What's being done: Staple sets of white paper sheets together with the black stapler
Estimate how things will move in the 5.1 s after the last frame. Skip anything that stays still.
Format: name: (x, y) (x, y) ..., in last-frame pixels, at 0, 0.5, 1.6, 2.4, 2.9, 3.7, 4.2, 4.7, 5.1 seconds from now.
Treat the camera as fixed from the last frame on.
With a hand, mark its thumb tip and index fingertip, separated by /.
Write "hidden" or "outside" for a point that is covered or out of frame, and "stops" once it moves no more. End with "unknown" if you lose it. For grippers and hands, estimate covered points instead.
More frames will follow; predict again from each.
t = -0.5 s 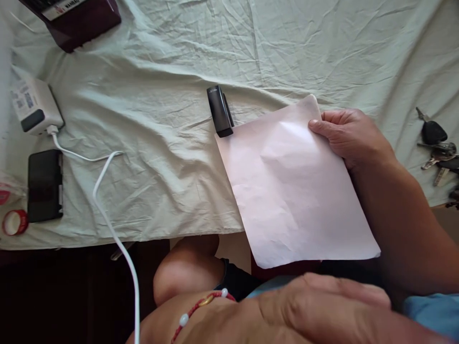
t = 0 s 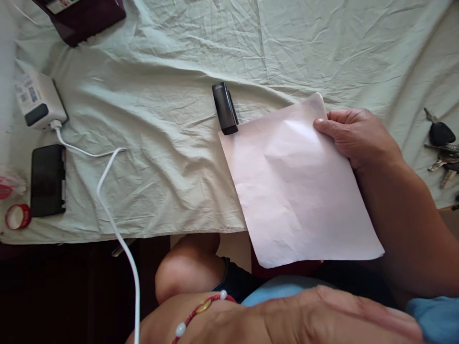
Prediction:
stack of white paper sheets: (298, 187) (298, 186) (308, 161) (273, 145) (278, 137) (281, 139) (279, 136) (275, 142) (283, 133)
right hand: (310, 123)/(306, 124) (312, 123)/(310, 129) (338, 103)/(330, 98) (305, 117)/(302, 111) (313, 110)/(310, 95) (318, 108)/(319, 105) (323, 100)/(329, 97) (319, 106)/(322, 102) (329, 96)/(338, 92)

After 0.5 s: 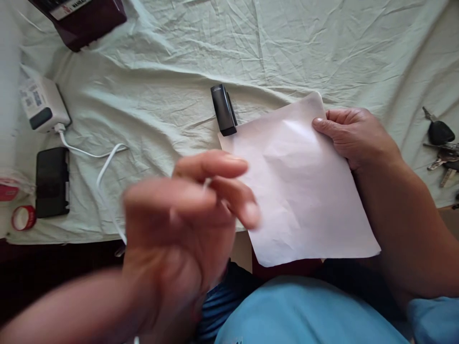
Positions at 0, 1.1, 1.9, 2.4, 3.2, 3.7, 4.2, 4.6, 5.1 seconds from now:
stack of white paper sheets: (298, 186) (307, 161) (272, 146) (276, 138) (280, 140) (278, 137) (273, 143) (281, 134) (279, 130)
right hand: (311, 123)/(309, 130) (335, 104)/(328, 99) (303, 118)/(300, 112) (311, 111)/(308, 96) (316, 108)/(317, 106) (321, 101)/(326, 98) (316, 107)/(320, 102) (326, 97)/(335, 93) (322, 95)/(331, 97)

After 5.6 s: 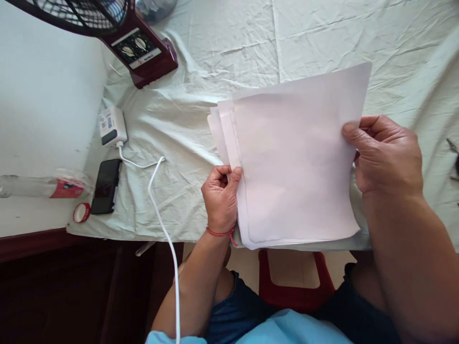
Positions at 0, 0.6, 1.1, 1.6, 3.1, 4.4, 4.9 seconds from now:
stack of white paper sheets: (294, 160) (293, 160) (291, 162) (289, 164) (294, 173) (216, 137) (230, 98)
left hand: (243, 166)/(235, 173) (241, 166)/(220, 161) (238, 165)/(237, 167) (249, 168)/(243, 171) (255, 172)/(256, 183) (180, 152)/(195, 146) (217, 160)/(210, 154)
right hand: (342, 126)/(348, 126) (339, 128)/(347, 127) (334, 129)/(340, 131) (330, 132)/(337, 133) (331, 136)/(338, 138) (329, 122)/(307, 160) (297, 155)/(302, 131)

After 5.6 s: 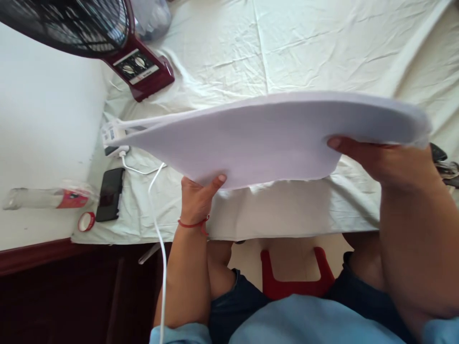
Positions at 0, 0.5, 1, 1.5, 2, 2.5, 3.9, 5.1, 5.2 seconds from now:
stack of white paper sheets: (273, 141) (300, 145) (293, 178) (296, 140) (284, 136) (283, 179) (310, 214) (303, 203) (303, 203)
left hand: (226, 172)/(217, 163) (224, 173)/(215, 158) (231, 183)/(232, 174) (223, 173)/(222, 170) (218, 172)/(216, 158) (241, 183)/(246, 181) (238, 165)/(233, 158) (241, 164)/(232, 156) (241, 164)/(232, 153)
right hand: (327, 146)/(336, 140) (320, 151)/(327, 144) (332, 155)/(323, 147) (330, 139)/(331, 130) (329, 131)/(333, 121) (327, 133)/(332, 118) (304, 159)/(307, 170) (310, 150)/(314, 158) (311, 150)/(315, 158)

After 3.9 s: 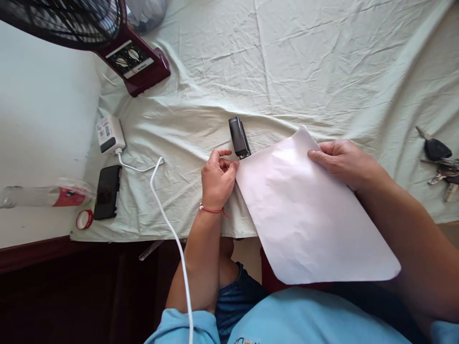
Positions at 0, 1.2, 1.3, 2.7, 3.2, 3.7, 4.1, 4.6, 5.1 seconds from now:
stack of white paper sheets: (310, 212) (303, 201) (303, 200) (296, 170) (279, 156) (281, 155) (288, 149) (286, 144) (283, 155)
left hand: (237, 162)/(232, 154) (240, 161)/(230, 152) (240, 161)/(231, 150) (244, 164)/(242, 183) (240, 158)/(229, 175) (233, 165)/(217, 161) (236, 161)/(236, 162) (234, 155)/(239, 173) (247, 160)/(237, 172)
right hand: (304, 156)/(307, 167) (311, 147)/(315, 155) (312, 147)/(316, 155) (321, 123)/(318, 118) (301, 139)/(300, 133) (312, 136)/(309, 133) (322, 133)/(319, 129) (322, 128)/(321, 125) (313, 133)/(313, 130)

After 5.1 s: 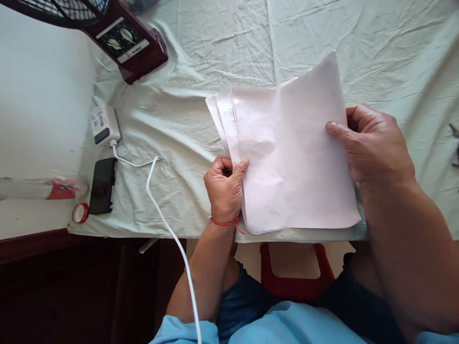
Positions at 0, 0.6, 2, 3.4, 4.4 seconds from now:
stack of white paper sheets: (290, 153) (292, 141) (289, 139) (288, 146) (287, 145)
left hand: (249, 158)/(237, 171) (241, 154)/(221, 154) (238, 153)/(230, 161) (243, 154)/(233, 164) (235, 153)/(216, 153)
right hand: (326, 129)/(326, 126) (334, 121)/(337, 122) (340, 119)/(344, 111) (330, 119)/(332, 117) (337, 119)/(339, 115)

